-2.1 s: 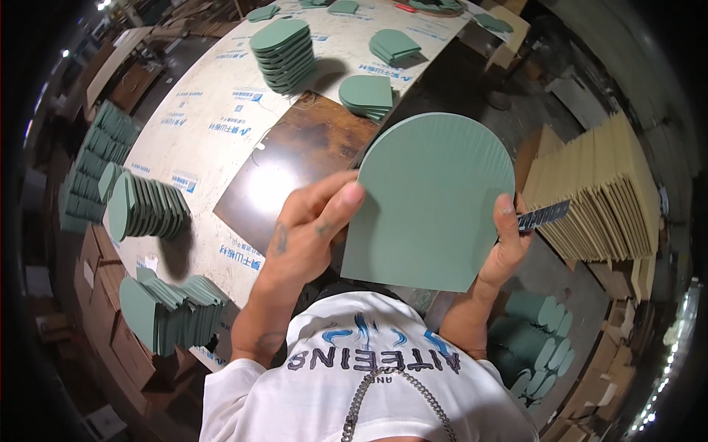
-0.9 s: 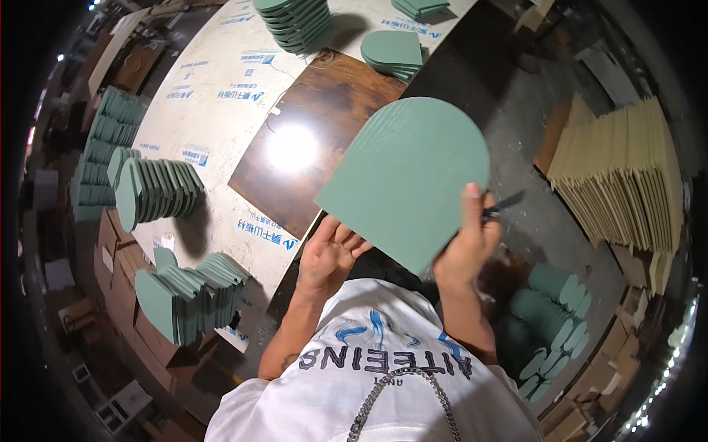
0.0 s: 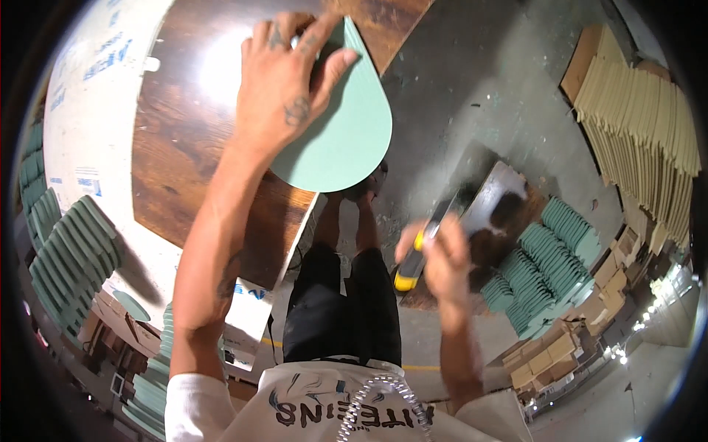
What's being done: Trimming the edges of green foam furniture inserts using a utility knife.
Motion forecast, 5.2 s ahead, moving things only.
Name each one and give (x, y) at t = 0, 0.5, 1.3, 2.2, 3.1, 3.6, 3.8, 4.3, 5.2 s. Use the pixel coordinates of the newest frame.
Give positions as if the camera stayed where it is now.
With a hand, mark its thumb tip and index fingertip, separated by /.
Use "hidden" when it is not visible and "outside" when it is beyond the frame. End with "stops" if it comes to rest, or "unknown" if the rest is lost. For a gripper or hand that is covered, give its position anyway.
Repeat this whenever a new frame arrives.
yellow and black utility knife: (421, 245) (417, 104) hidden (411, 100) (387, 149) (422, 111) (416, 191) (397, 194) hidden
left hand: (354, 58)/(335, 19) (322, 33)/(312, 7) (337, 34)/(330, 14) (338, 64)/(310, 44) (340, 63)/(307, 42) (328, 75)/(289, 54) (332, 76)/(294, 54) (315, 70)/(280, 48) (302, 79)/(308, 42)
right hand: (426, 236)/(418, 229) (406, 87)/(365, 68) (374, 177)/(361, 162) (404, 102)/(405, 73) (381, 160)/(387, 131) (401, 102)/(369, 85) (384, 194)/(360, 185) (377, 194)/(364, 172) (415, 122)/(387, 103)

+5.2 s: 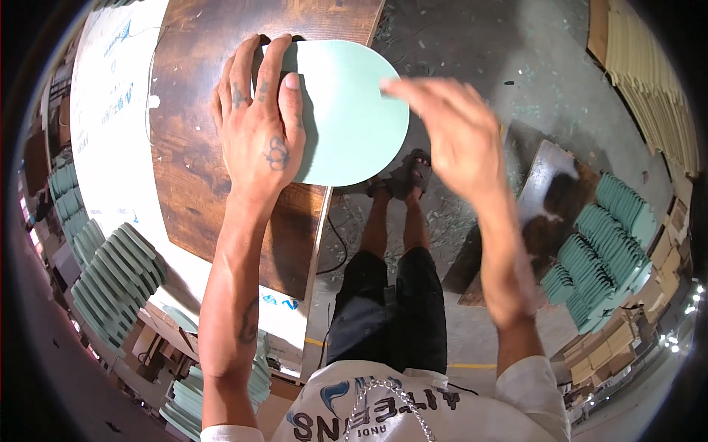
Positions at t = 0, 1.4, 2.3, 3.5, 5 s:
green arch-shaped panel: (332, 113) (334, 125) (334, 120) (380, 433) outside
yellow and black utility knife: hidden hidden (390, 224) (510, 435) hidden
left hand: (290, 82)/(288, 43) (289, 102)/(272, 64) (288, 94)/(272, 60) outside/(358, 439) outside
right hand: (426, 102)/(383, 85) (414, 127)/(392, 98) (396, 210)/(412, 172) outside/(439, 410) unknown

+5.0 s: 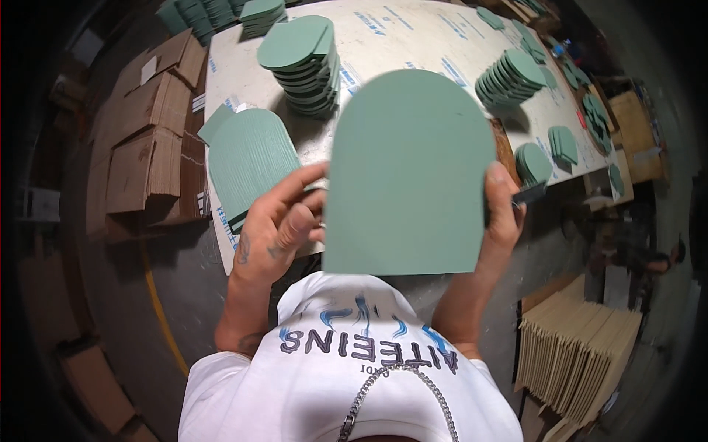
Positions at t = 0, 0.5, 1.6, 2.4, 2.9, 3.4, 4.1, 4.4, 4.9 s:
green arch-shaped panel: (407, 177) (344, 190) (446, 239) (385, 235) (385, 229) (345, 219) (337, 209) (347, 206) (306, 211)
yellow and black utility knife: (520, 199) (460, 282) (500, 295) (503, 312) (480, 298) (446, 292) (437, 282) (446, 287) (430, 278)
left hand: (296, 207)/(331, 172) (262, 190)/(251, 147) (306, 240)/(283, 186) (382, 180)/(419, 181) (445, 152)/(463, 194) (415, 143)/(439, 188) (398, 139)/(427, 183) (382, 119)/(421, 160) (185, 204)/(264, 167)
right hand: (490, 170)/(472, 169) (427, 265)/(401, 248) (470, 280)/(462, 277) (471, 311)/(459, 293) (478, 268)/(468, 258) (451, 255)/(425, 264) (435, 255)/(414, 251) (444, 267)/(424, 260) (422, 262)/(400, 255)

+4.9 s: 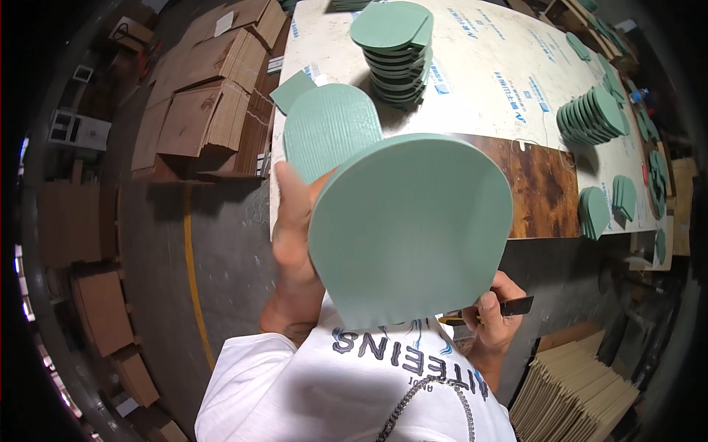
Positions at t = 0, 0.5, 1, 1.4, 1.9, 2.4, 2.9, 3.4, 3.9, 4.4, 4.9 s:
green arch-shaped panel: (409, 227) (333, 135) (352, 123) stops
green arch-shaped panel: (597, 210) (597, 210) (597, 210) (597, 210) (597, 210) (601, 213) (593, 213) (597, 205) (546, 197) (522, 219) (526, 218)
yellow and black utility knife: (489, 313) (426, 188) (503, 274) (550, 290) (550, 306) (456, 363) (455, 359) (454, 357) (453, 354) (439, 337) (499, 264)
left hand: (261, 174)/(366, 160) (300, 147)/(286, 138) (258, 138)/(245, 124) (583, 199)/(568, 185) (564, 191)/(559, 191) (587, 204)/(590, 183) (580, 207)/(590, 189) (590, 188)/(593, 182) (542, 194)/(538, 193) (517, 208)/(519, 184) (522, 197)/(530, 184)
right hand: (487, 296)/(466, 282) (397, 175)/(403, 174) (512, 236)/(497, 234) (553, 275)/(547, 267) (561, 296)/(556, 292) (473, 359)/(471, 353) (432, 358)/(430, 356) (449, 363)/(444, 358) (465, 346)/(461, 345) (454, 338)/(449, 329) (497, 259)/(504, 257)

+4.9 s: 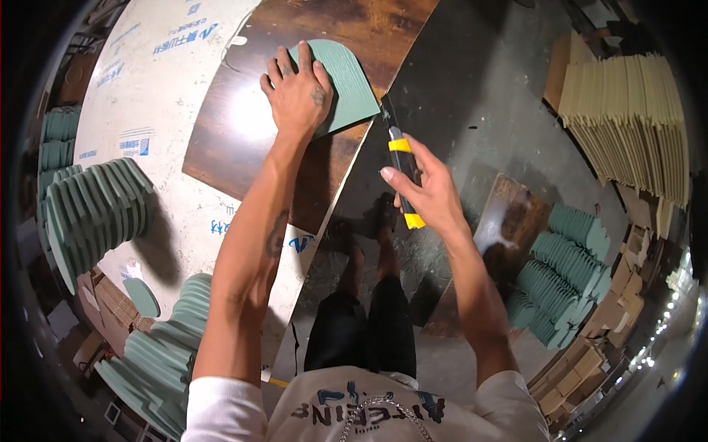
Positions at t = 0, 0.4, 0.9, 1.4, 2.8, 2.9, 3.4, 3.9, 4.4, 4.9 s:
green arch-shaped panel: (335, 86) (344, 93) (342, 95) (341, 96) (330, 84) (328, 83) (330, 79) (320, 78) (313, 72) (291, 64)
yellow and black utility knife: (400, 164) (401, 139) (406, 137) (400, 118) (386, 81) (381, 76) (364, 45) (384, 71) (363, 51) (369, 77)
left hand: (318, 65)/(303, 44) (318, 61)/(303, 43) (315, 62)/(291, 51) (306, 67)/(288, 55) (298, 75)/(282, 74) (296, 74)/(281, 74) (301, 74)/(283, 72) (281, 71)/(269, 67) (283, 69)/(278, 63) (297, 45)/(286, 31)
right hand: (386, 171)/(397, 143) (400, 156)/(410, 130) (406, 155)/(410, 133) (402, 134)/(405, 111) (390, 96)/(390, 75) (387, 92)/(385, 71) (374, 52)/(365, 37) (392, 88)/(385, 68) (375, 61)/(363, 45) (380, 92)/(368, 69)

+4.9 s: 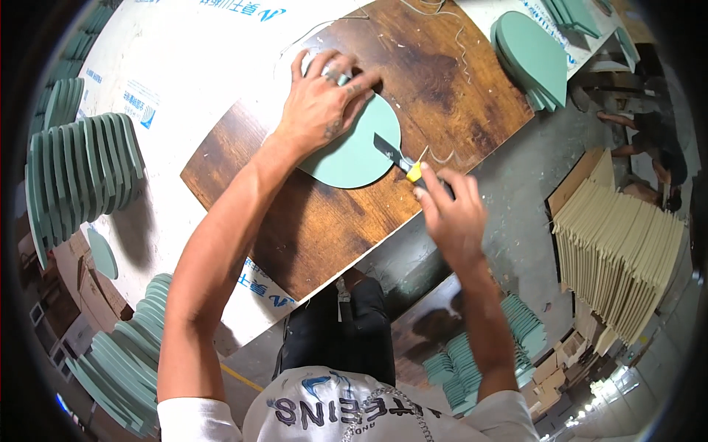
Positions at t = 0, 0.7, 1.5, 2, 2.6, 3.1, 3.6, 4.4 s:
green arch-shaped panel: (352, 138) (353, 135) (356, 137) (355, 134) (356, 144) (384, 171) (416, 200) hidden
yellow and black utility knife: (418, 173) (419, 155) (424, 143) (406, 112) (406, 39) (441, 239) (479, 236) (468, 196)
left hand: (365, 91)/(362, 66) (328, 92)/(307, 84) (323, 86)/(311, 86) (322, 101)/(317, 86) (327, 99)/(326, 88) (363, 117)/(332, 86) (426, 169)/(436, 138) unknown
right hand: (420, 193)/(422, 165) (422, 173)/(425, 149) (431, 163)/(425, 135) (415, 129)/(407, 103) (412, 45)/(413, 31) (417, 241)/(415, 239) (484, 228)/(475, 217) (451, 179)/(454, 169)

